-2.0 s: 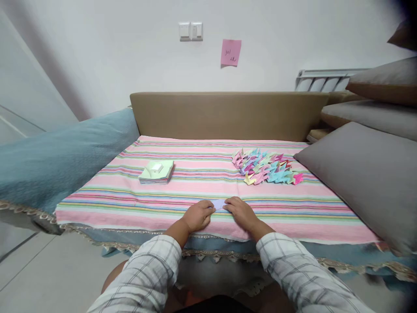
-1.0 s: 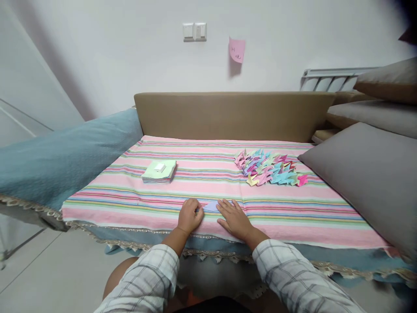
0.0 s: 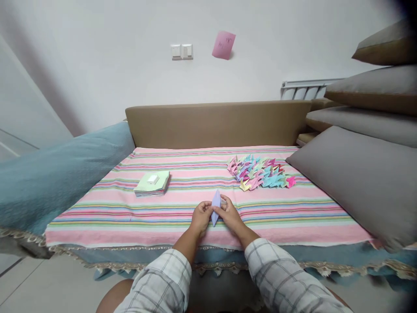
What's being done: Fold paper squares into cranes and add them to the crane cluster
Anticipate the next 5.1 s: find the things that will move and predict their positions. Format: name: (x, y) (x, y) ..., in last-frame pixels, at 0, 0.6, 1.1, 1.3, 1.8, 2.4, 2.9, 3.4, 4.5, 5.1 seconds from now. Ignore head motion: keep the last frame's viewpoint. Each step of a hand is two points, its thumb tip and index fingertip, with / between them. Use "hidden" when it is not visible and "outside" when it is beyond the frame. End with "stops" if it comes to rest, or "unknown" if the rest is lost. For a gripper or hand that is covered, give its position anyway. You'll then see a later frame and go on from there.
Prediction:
left hand: (216, 206)/(213, 205) (216, 210)/(210, 211) (216, 211)/(212, 210) (216, 211)/(212, 210) (217, 214)/(217, 210) (215, 216)/(214, 209) (214, 217)/(214, 210) (213, 210)/(214, 213) (214, 208)/(213, 215) (214, 208)/(213, 211)
right hand: (215, 207)/(220, 196) (218, 209)/(222, 209) (217, 210)/(217, 209) (218, 209)/(217, 209) (219, 210)/(220, 207) (220, 213)/(215, 207) (220, 214)/(216, 208) (219, 210)/(216, 212) stops

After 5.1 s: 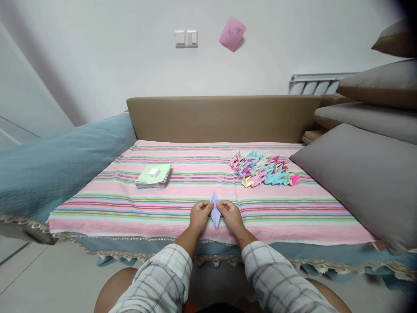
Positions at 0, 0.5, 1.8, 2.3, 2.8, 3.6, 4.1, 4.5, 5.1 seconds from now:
lavender origami paper: (215, 210) (215, 209) (216, 212) (215, 218) (216, 218) (216, 216) (218, 217) (218, 217) (212, 209)
left hand: (214, 203)/(213, 206) (214, 203)/(209, 206) (219, 209)/(216, 205) (221, 214)/(215, 206) (222, 215)/(215, 210) (224, 219)/(217, 211) (219, 209)/(216, 214) (218, 208)/(215, 214) (218, 207)/(209, 204)

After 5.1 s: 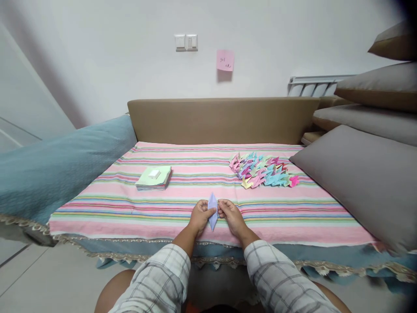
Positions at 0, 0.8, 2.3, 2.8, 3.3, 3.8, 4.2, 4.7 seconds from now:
lavender origami paper: (212, 210) (214, 211) (213, 209) (214, 210) (215, 210) (215, 207) (215, 203) (214, 202)
right hand: (219, 203)/(218, 202) (217, 206)/(219, 204) (216, 207)/(214, 204) (216, 209)/(215, 205) (216, 210)/(216, 205) (217, 209)/(216, 205) stops

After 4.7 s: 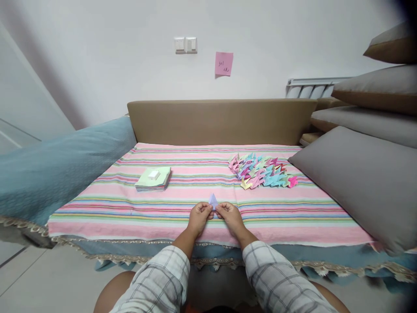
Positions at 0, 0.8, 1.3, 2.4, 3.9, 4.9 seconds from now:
left hand: (213, 206)/(211, 208) (214, 206)/(211, 203) (215, 207)/(210, 198) (214, 207)/(212, 201) (213, 205)/(208, 197) (212, 205)/(211, 207)

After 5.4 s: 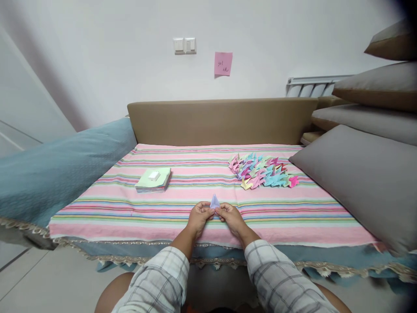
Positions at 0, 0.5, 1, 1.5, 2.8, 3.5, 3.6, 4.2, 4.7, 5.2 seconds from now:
lavender origami paper: (214, 203) (215, 203) (212, 202) (214, 204) (213, 206) (213, 205) (215, 204) (218, 207) (223, 203) (217, 196)
left hand: (215, 209)/(210, 205) (215, 209)/(212, 206) (213, 206)/(210, 205) (214, 208)/(211, 206) (216, 211)/(214, 209) (216, 210)/(213, 209) (214, 209)/(213, 209) (218, 213)/(211, 210) (222, 210)/(218, 206) (215, 200)/(214, 199)
right hand: (215, 208)/(218, 211) (215, 209)/(218, 211) (219, 207)/(219, 206) (217, 210)/(218, 209) (216, 209)/(216, 210) (216, 210)/(214, 211) (217, 208)/(214, 211) (220, 210)/(217, 210) (224, 207)/(222, 207) (217, 199)/(216, 200)

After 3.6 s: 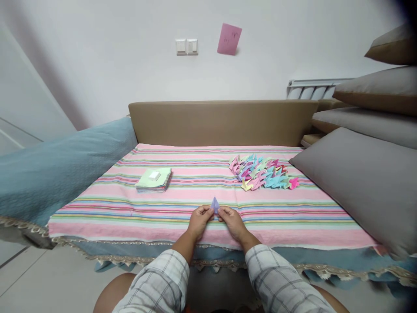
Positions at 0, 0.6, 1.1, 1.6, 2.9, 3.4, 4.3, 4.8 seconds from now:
lavender origami paper: (215, 205) (218, 208) (224, 204) (218, 196) (217, 203) (215, 204) (215, 212) (217, 214)
left hand: (214, 209)/(213, 210) (218, 213)/(211, 211) (222, 211)/(219, 207) (215, 201)/(214, 200) (216, 204)/(214, 207) (216, 207)/(212, 205) (216, 214)/(212, 215) (219, 215)/(215, 218)
right hand: (217, 209)/(215, 212) (221, 211)/(217, 210) (225, 208)/(222, 207) (218, 200)/(217, 201) (217, 207)/(216, 205) (215, 208)/(215, 209) (220, 213)/(218, 213) (221, 213)/(223, 216)

